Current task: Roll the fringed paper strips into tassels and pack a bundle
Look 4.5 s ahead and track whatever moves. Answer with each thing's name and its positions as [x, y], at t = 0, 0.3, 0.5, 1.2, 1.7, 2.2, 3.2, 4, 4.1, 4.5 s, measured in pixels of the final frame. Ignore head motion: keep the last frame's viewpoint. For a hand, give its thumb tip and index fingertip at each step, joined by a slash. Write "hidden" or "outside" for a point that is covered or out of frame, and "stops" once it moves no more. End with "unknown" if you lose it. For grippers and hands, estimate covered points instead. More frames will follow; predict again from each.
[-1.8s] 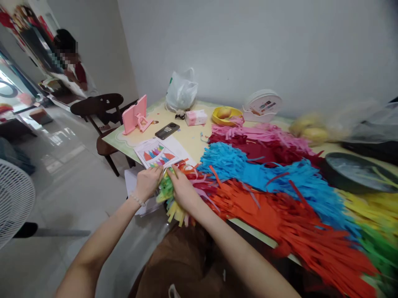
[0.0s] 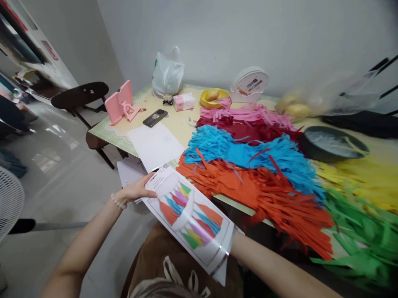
printed tassel packaging bag: [190, 219] [183, 193] [187, 162] [213, 209] [213, 210] [213, 217] [216, 229] [215, 233] [215, 235] [214, 238]
multicolored tassel bundle: hidden hidden [212, 144] [216, 178] [219, 185] [217, 191] [220, 195] [220, 200] [220, 200] hidden
left hand: [158, 197]/[164, 176] [149, 183]/[149, 166] [162, 186]/[160, 174] [210, 219]/[204, 209] [207, 225]/[201, 213] [203, 227]/[198, 218] [199, 196]/[191, 179] [201, 194]/[199, 182] [201, 195]/[200, 190] [200, 195]/[204, 194]

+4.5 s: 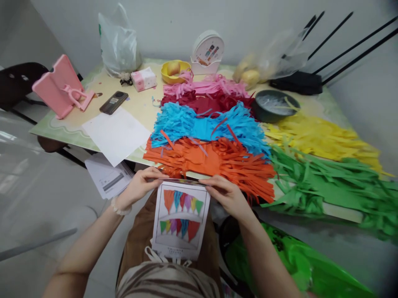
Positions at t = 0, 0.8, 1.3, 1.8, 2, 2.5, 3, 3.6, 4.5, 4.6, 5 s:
printed tassel packaging bag: [181, 218] [183, 219] [183, 221] [181, 221] [181, 220] [140, 206] [119, 197] [119, 195] [120, 196] [120, 196] [120, 204]
left hand: [164, 181]/[169, 178] [174, 181]/[179, 183] [171, 186]/[179, 186] [168, 191]/[176, 189] [170, 191]/[174, 187] [140, 187]/[147, 182] [130, 174]/[132, 175] [130, 172]/[132, 175] [131, 171]/[133, 173] [130, 171]/[133, 172] [124, 181]/[131, 176]
right hand: [205, 187]/[199, 183] [203, 186]/[195, 185] [205, 192]/[196, 190] [202, 199]/[195, 192] [201, 195]/[195, 192] [157, 183]/[152, 183] [133, 153]/[128, 150] [130, 149]/[123, 147] [128, 148]/[120, 148] [128, 145]/[122, 142] [136, 173]/[138, 160]

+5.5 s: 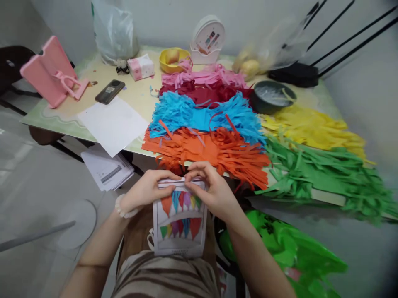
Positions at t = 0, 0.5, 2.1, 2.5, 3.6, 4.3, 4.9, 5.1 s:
orange fringed paper sheet: hidden hidden [208, 145] [209, 145] [153, 129] [162, 163] [186, 182] [188, 177]
left hand: [172, 187]/[181, 182] [173, 187]/[177, 182] [196, 160]/[195, 157] [197, 154]/[195, 157] [124, 113]/[124, 117] [178, 168]/[176, 175] [178, 173]/[175, 178] [180, 170]/[177, 178]
right hand: [187, 183]/[189, 171] [186, 179]/[185, 170] [233, 220]/[227, 220] [219, 164]/[213, 161] [196, 156]/[193, 145] [182, 183]/[182, 158] [189, 178]/[186, 163] [197, 172]/[189, 157]

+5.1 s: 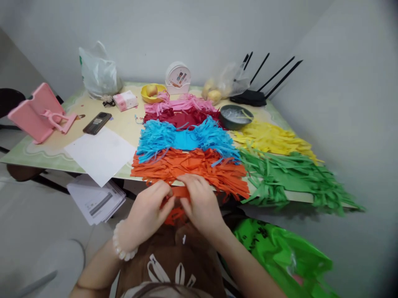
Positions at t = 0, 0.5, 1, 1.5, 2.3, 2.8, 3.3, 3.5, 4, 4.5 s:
orange fringed paper sheet: [177, 200] [188, 172] [178, 168] [190, 167] [187, 167] [188, 170] [191, 181] [190, 179] [191, 185] [190, 185]
left hand: [169, 195]/[167, 203] [159, 167]/[167, 166] [164, 163]/[165, 161] [168, 161]/[174, 158] [174, 163]/[168, 165] [170, 163]/[171, 165] [174, 176]/[165, 181] [174, 175]/[173, 168] [174, 178]/[176, 178] [174, 182]/[174, 177]
right hand: [185, 194]/[176, 181] [228, 165]/[214, 162] [198, 161]/[189, 162] [210, 156]/[202, 158] [210, 165]/[199, 166] [206, 168]/[206, 169] [212, 184]/[211, 193] [206, 184]/[206, 177] [210, 187]/[207, 186] [205, 187]/[202, 179]

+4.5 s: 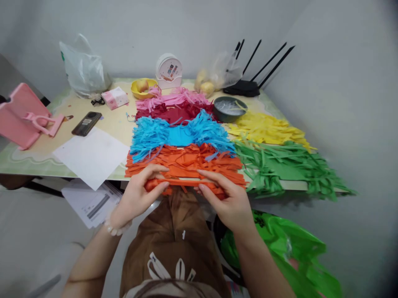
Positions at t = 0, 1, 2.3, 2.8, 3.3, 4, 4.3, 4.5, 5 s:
orange fringed paper sheet: [183, 185] [182, 194] [182, 175] [172, 172] [172, 180] [172, 192] [168, 196] stops
small clear twist tie: hidden hidden hidden hidden [213, 104] [173, 171] [170, 174] stops
left hand: [168, 182]/[167, 178] [166, 196]/[172, 201] [183, 166]/[189, 163] [173, 146]/[182, 145] unknown
right hand: [200, 185]/[196, 177] [202, 195]/[192, 200] [186, 163]/[186, 166] [223, 98]/[223, 99] [217, 104]/[216, 105] [174, 171]/[175, 170] [170, 173]/[170, 173] [169, 173]/[169, 173] [167, 169]/[167, 173]

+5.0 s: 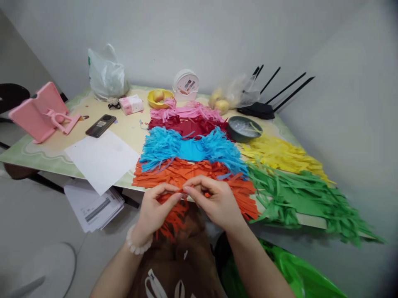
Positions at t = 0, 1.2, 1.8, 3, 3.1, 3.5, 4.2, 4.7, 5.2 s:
orange fringed paper sheet: [176, 210] [103, 129] stops
blue fringed paper sheet: hidden [190, 146] [197, 148] [121, 115] [126, 121] [167, 169] [201, 193] [206, 186] [203, 194]
left hand: [181, 193]/[181, 194] [176, 144]/[178, 144] [191, 156]/[190, 153] [99, 88]/[102, 93] unknown
right hand: [184, 187]/[183, 191] [199, 158]/[196, 157] [204, 157]/[203, 158] [182, 157]/[179, 148] [184, 154]/[181, 150] [178, 179]/[174, 158] [219, 188]/[210, 182] [234, 183]/[232, 195] [224, 186]/[220, 191]

